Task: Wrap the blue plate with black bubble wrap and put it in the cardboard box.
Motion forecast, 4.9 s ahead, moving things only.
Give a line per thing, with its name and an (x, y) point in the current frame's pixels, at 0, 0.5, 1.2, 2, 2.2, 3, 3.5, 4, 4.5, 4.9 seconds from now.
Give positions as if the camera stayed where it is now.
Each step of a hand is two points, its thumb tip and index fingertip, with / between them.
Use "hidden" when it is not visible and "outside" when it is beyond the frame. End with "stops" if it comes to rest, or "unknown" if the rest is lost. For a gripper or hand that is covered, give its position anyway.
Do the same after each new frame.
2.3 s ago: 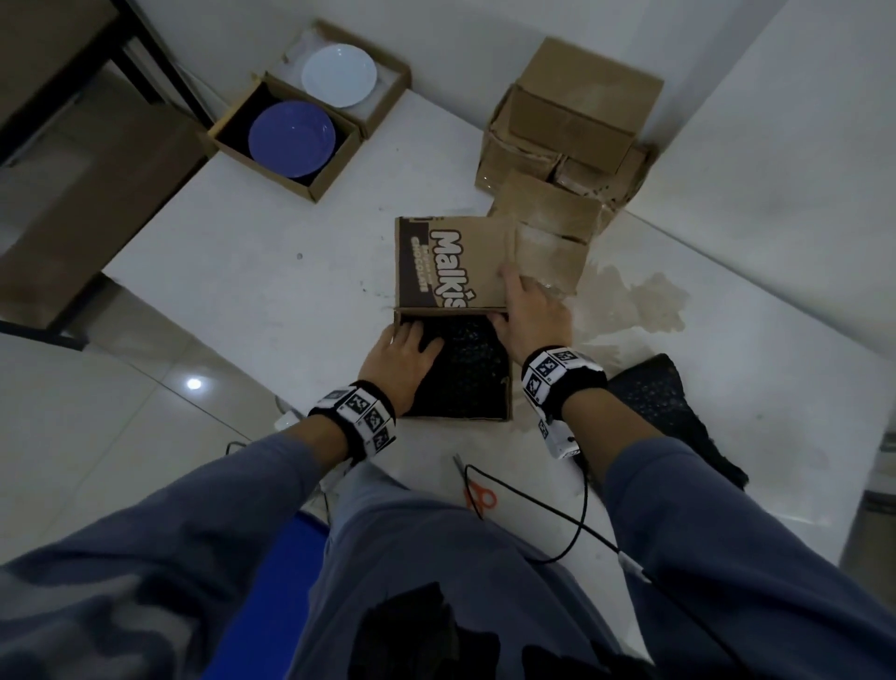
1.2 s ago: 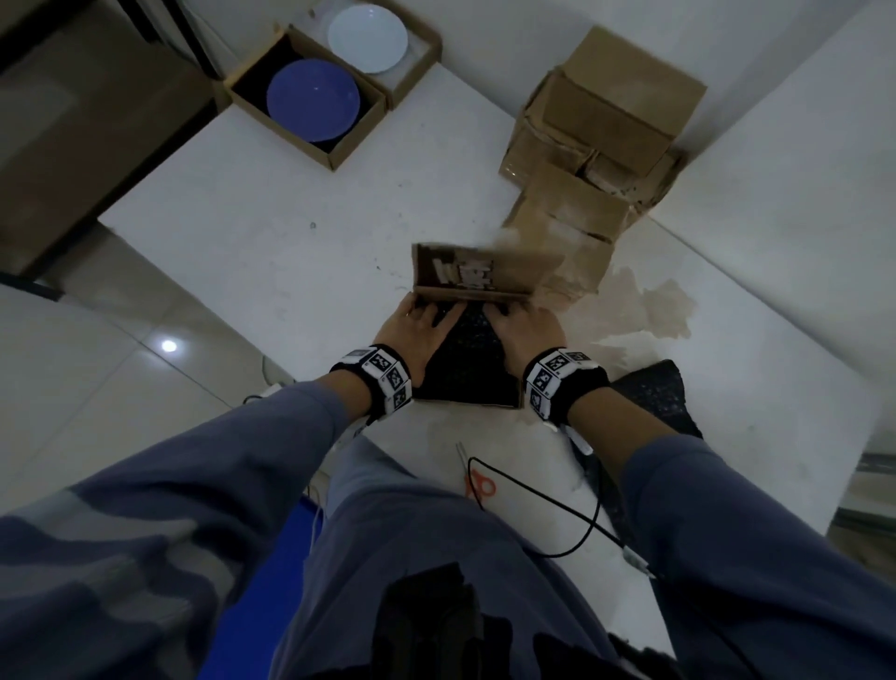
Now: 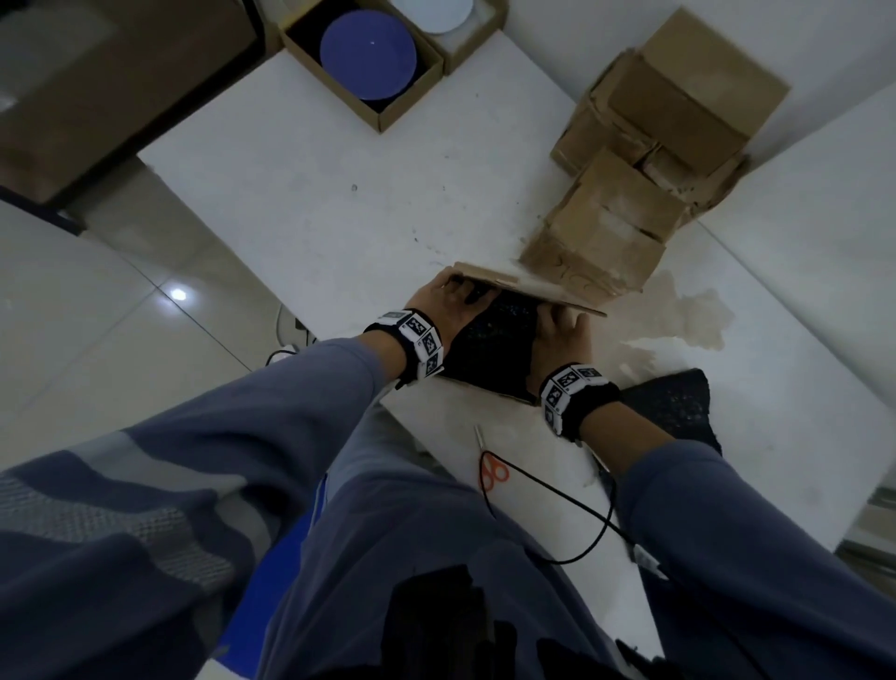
right hand: (526, 366)/(533, 316) (531, 373)/(536, 353) (538, 364)/(548, 339) (531, 366)/(544, 334) (538, 361)/(545, 324) (553, 347)/(561, 353) (557, 349)/(559, 349) (542, 370)/(554, 349) (530, 376)/(543, 331) (533, 371)/(541, 331)

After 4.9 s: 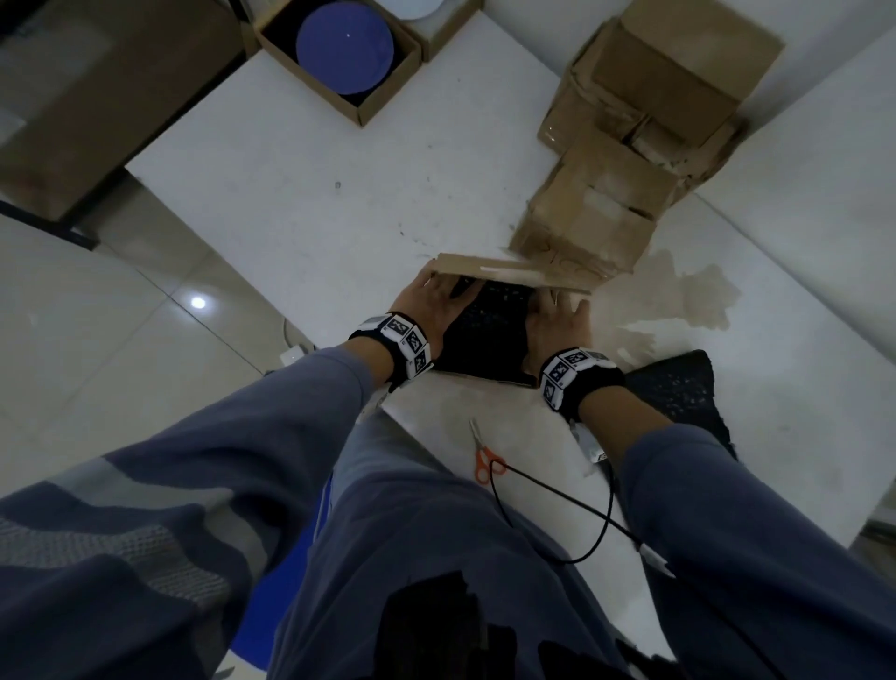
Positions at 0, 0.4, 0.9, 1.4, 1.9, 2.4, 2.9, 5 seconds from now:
brown cardboard box with white label: (496, 315) (491, 320) (490, 325) (488, 324) (488, 325) (487, 322) (487, 321) (502, 151)
black bubble wrap padding: (487, 331) (485, 341) (484, 365) hidden hidden hidden hidden hidden
left hand: (434, 341)/(480, 277) (448, 349)/(468, 299) (435, 311)/(431, 296) (444, 367)/(446, 352) (483, 412)/(477, 390) (473, 389)/(479, 372) (486, 403)/(479, 374) unknown
right hand: (526, 360)/(533, 319) (528, 365)/(535, 317) (556, 337)/(572, 318) (529, 375)/(541, 362) (532, 378)/(531, 375) stops

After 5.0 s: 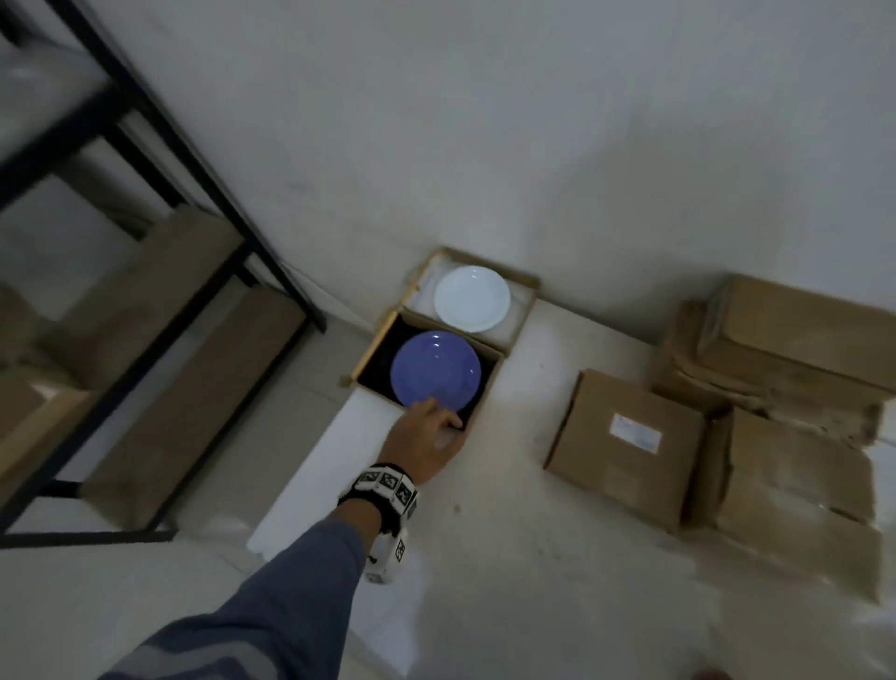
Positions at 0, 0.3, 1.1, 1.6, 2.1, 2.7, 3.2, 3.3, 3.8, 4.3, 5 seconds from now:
cardboard box with yellow lid: hidden hidden hidden outside outside (571, 652) stops

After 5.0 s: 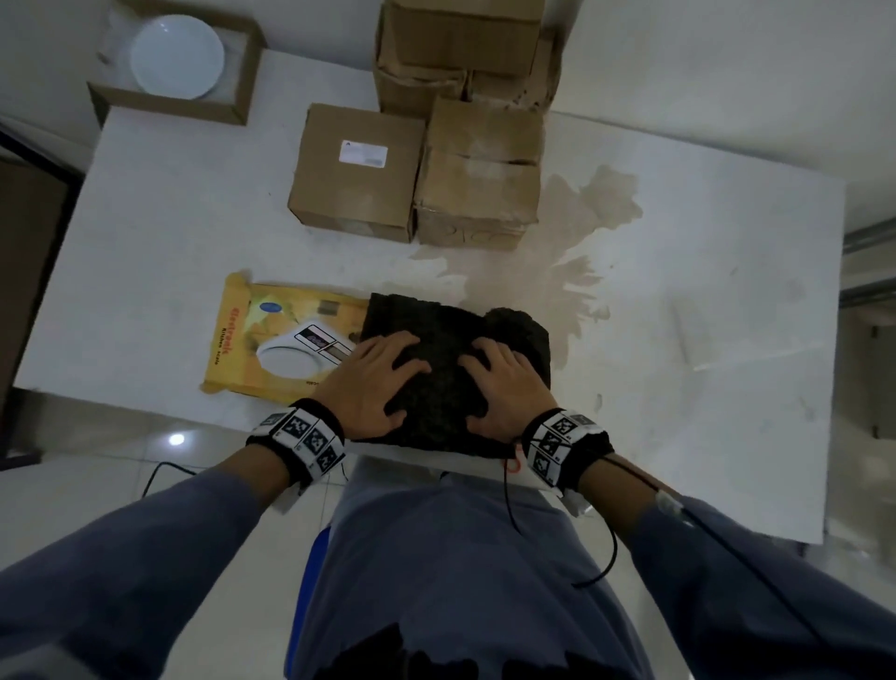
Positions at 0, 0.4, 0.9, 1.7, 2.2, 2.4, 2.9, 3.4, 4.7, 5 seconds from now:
left hand: (404, 416)/(422, 368) (392, 406)/(424, 352) (390, 409)/(421, 354) (398, 404)/(422, 323) (402, 399)/(424, 319) (402, 409)/(430, 328) (406, 412)/(428, 341) (404, 397)/(456, 352) (422, 343)/(500, 342) (427, 335)/(505, 341)
right hand: (464, 424)/(464, 359) (465, 425)/(467, 347) (464, 421)/(469, 344) (465, 418)/(462, 335) (485, 417)/(466, 340) (484, 413)/(464, 340) (470, 394)/(466, 338) (448, 389)/(507, 371) (437, 383)/(514, 355) (423, 393)/(515, 357)

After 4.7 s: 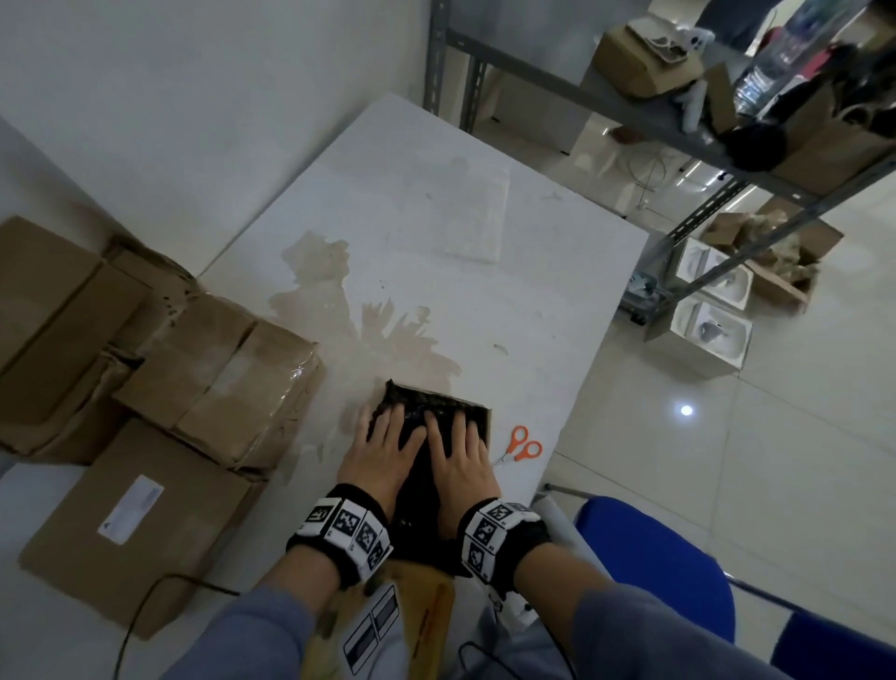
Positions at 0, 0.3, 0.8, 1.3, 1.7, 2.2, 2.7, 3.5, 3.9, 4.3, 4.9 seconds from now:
left hand: (385, 503)/(415, 419) (379, 495)/(417, 414) (404, 486)/(412, 395) (406, 475)/(413, 393) (409, 484)/(416, 394) (399, 492)/(419, 395) (385, 518)/(417, 433) (382, 540)/(417, 483) (404, 455)/(409, 385) (431, 458)/(410, 384) (428, 470)/(402, 417)
right hand: (433, 501)/(435, 411) (438, 520)/(436, 410) (425, 480)/(432, 396) (409, 451)/(427, 407) (440, 465)/(437, 391) (435, 459)/(437, 394) (436, 470)/(438, 394) (448, 492)/(439, 401) (422, 476)/(427, 391) (424, 477)/(423, 387) (422, 428)/(423, 413)

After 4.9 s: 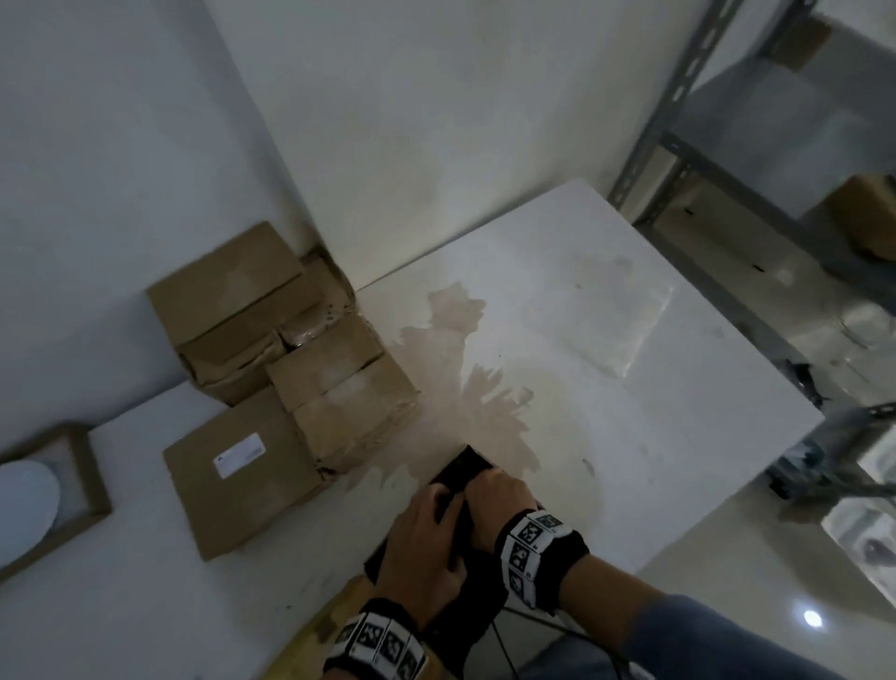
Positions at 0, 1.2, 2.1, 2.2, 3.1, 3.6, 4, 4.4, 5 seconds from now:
black bubble wrap sheet: (451, 550) (472, 566) stops
left hand: (463, 553)/(462, 488) (461, 619)/(435, 534) (490, 620)/(440, 534) (490, 619)/(440, 535) (487, 617)/(448, 540) (487, 616)/(447, 524) (491, 592)/(436, 510) (485, 607)/(436, 508) (489, 613)/(432, 511)
right hand: (475, 510)/(482, 494) (482, 531)/(462, 495) (507, 582)/(460, 512) (514, 584)/(454, 508) (496, 567)/(460, 510) (492, 583)/(452, 501) (485, 560)/(453, 492) (476, 557)/(460, 498) (470, 556)/(468, 486)

